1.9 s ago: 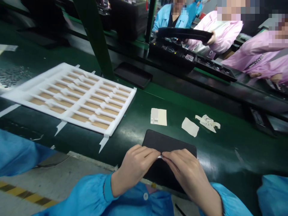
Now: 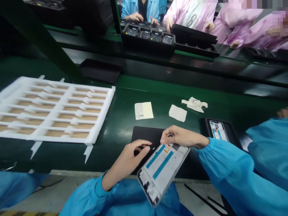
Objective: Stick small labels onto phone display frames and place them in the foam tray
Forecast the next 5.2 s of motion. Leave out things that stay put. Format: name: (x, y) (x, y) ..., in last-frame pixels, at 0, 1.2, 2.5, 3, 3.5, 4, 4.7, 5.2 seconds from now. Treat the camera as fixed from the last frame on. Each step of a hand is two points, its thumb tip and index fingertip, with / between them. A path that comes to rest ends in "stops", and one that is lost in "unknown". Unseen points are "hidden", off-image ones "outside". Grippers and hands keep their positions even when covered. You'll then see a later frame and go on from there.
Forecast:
phone display frame: (162, 170) (170, 193) (174, 205) (177, 208) (151, 166) (148, 168) (149, 161) (148, 162)
small white label: hidden (154, 149) (154, 149) (154, 149) (154, 149) (154, 150) (153, 158) (151, 159)
left hand: (150, 148)/(153, 146) (158, 174)/(154, 188) (160, 186)/(154, 200) (162, 193)/(163, 194) (139, 171)/(149, 164) (138, 171)/(147, 165) (142, 163)/(149, 156) (143, 165)/(149, 158)
right hand: (159, 144)/(165, 147) (158, 167)/(159, 171) (162, 175)/(161, 180) (165, 180)/(166, 188) (164, 167)/(159, 164) (155, 148)/(155, 151) (159, 157)/(156, 161) (156, 159)/(152, 160)

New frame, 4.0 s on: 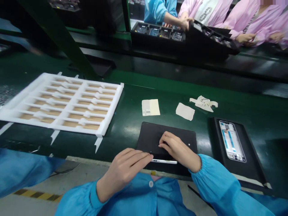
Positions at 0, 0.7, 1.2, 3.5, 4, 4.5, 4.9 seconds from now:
phone display frame: (154, 161) (155, 154) (154, 156) (27, 108) hidden hidden hidden
phone display frame: (232, 141) (232, 141) (232, 141) (212, 133) (163, 147) (164, 155) (164, 156)
black tray with tape strip: (238, 152) (238, 152) (238, 152) (238, 152) (238, 152) (262, 109) (129, 68)
small white label: (159, 146) (159, 152) (157, 153) hidden hidden hidden hidden
left hand: (144, 162)/(153, 158) (149, 156)/(155, 150) (149, 157)/(155, 152) (36, 105)/(39, 98) (157, 141)/(147, 126) (156, 146)/(154, 132) (155, 145)/(157, 150)
right hand: (160, 144)/(160, 147) (165, 152)/(162, 155) (162, 154)/(158, 154) (199, 149)/(219, 145) (211, 155)/(226, 150) (233, 127)/(248, 124) (152, 94)/(151, 93)

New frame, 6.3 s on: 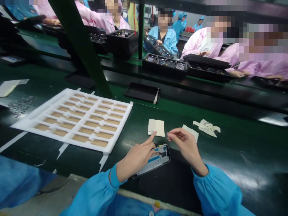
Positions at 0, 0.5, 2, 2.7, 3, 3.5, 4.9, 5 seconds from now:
phone display frame: (151, 161) (168, 168) (170, 176) (170, 176) (171, 177) (168, 171) (146, 158) (145, 156)
left hand: (155, 150)/(153, 153) (173, 170)/(174, 166) (179, 178)/(179, 180) (171, 181)/(175, 184) (180, 180)/(177, 180) (174, 176)/(177, 173) (152, 146)/(153, 147) (152, 145)/(152, 147)
right hand: (169, 133)/(170, 134) (184, 170)/(180, 165) (192, 188)/(186, 180) (189, 186)/(186, 181) (192, 189)/(184, 180) (191, 186)/(181, 175) (166, 131)/(166, 134) (178, 148)/(178, 147)

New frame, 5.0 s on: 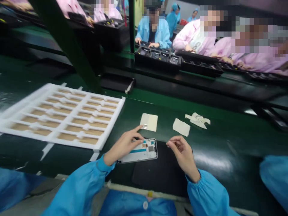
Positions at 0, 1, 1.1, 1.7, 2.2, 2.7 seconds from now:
phone display frame: (137, 151) (163, 162) (164, 164) (162, 164) (159, 165) (154, 166)
left hand: (144, 140)/(145, 141) (159, 163)/(167, 161) (159, 164)/(167, 162) (155, 164)/(166, 162) (152, 166)/(159, 161) (150, 169)/(155, 165)
right hand: (170, 141)/(170, 141) (195, 172)/(196, 173) (194, 171)/(196, 173) (189, 165)/(188, 162) (179, 168)/(176, 171) (163, 165)/(160, 165)

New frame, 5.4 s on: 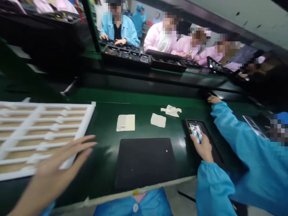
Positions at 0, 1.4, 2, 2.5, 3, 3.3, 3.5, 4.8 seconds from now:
phone display frame: (196, 134) (132, 169) (125, 176) (130, 156) (130, 157) (131, 157) (131, 157) (152, 160)
black tray: (205, 143) (194, 109) (115, 93) stops
left hand: (102, 157)/(105, 149) (127, 165)/(131, 154) (124, 170)/(130, 157) (133, 148)/(135, 143) unknown
right hand: (194, 135)/(200, 133) (192, 131)/(196, 126) (129, 107)/(128, 106) (124, 126)/(123, 129) (128, 123)/(126, 126) (126, 125)/(124, 127) (126, 124)/(124, 125) (163, 158)/(165, 157)

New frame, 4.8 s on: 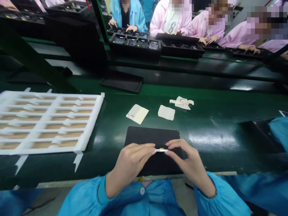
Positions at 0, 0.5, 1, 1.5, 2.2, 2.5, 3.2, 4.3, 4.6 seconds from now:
phone display frame: (155, 151) (155, 151) (155, 152) (157, 150) (134, 151) (130, 147) stops
left hand: (152, 152)/(156, 150) (154, 153)/(156, 152) (154, 153)/(156, 153) (150, 156)/(157, 151) (138, 141)/(143, 141) (135, 135)/(138, 136) (136, 138)/(138, 137) stops
right hand: (167, 150)/(168, 150) (168, 152)/(165, 155) (168, 153)/(164, 155) (167, 154)/(157, 150) (152, 126)/(150, 125) (129, 112)/(128, 114) (128, 118)/(127, 119) (128, 117)/(127, 119) (127, 117)/(125, 120)

